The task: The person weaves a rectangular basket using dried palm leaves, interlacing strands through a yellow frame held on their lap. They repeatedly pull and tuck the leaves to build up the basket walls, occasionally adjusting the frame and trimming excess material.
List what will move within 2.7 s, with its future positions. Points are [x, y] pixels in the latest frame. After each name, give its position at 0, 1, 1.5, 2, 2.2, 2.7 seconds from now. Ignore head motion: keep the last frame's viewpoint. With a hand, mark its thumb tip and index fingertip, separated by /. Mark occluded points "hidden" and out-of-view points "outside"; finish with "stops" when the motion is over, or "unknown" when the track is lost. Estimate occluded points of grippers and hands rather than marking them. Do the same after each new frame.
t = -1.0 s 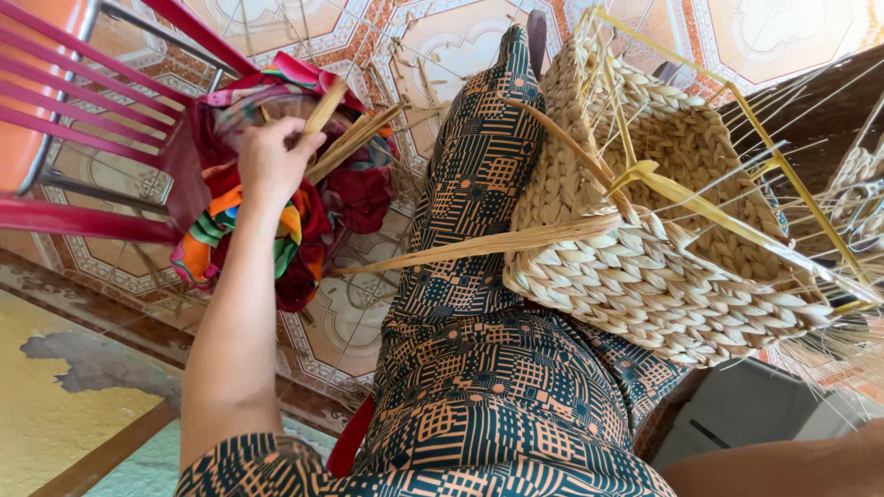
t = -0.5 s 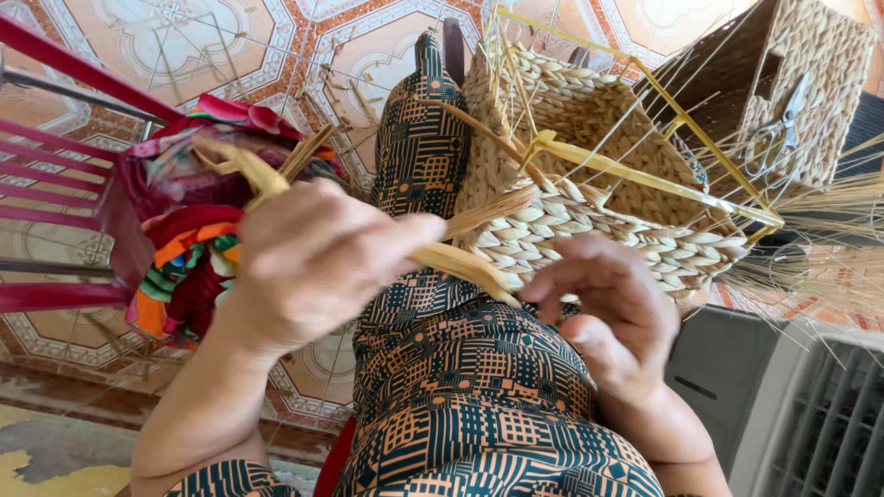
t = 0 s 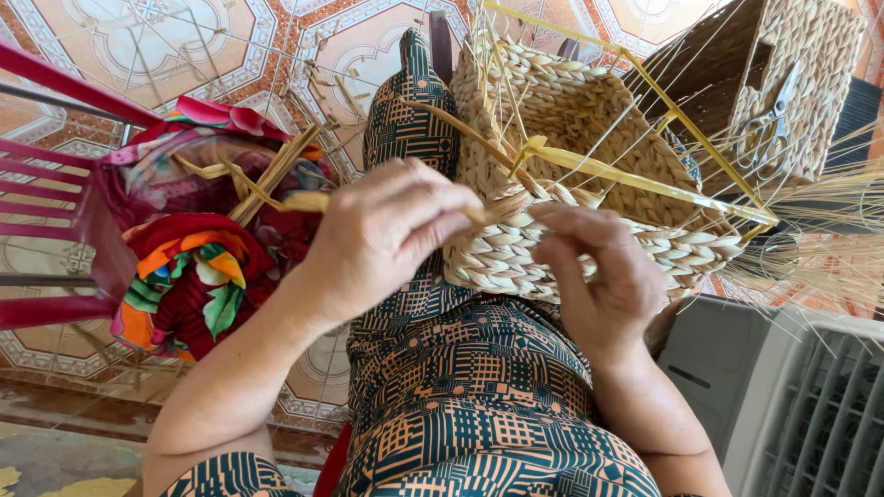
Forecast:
dried palm leaf strip: [320, 202] [336, 191] [336, 155] [370, 154] [375, 155] [380, 153]
left hand: [481, 221]/[481, 207] [513, 165]/[513, 156] [496, 184]/[486, 146] [491, 223]/[474, 188] [495, 227]/[484, 189] [485, 207]/[484, 199]
right hand: [539, 233]/[547, 222] [547, 175]/[558, 162] [540, 189]/[549, 174] [535, 196]/[539, 183] stops

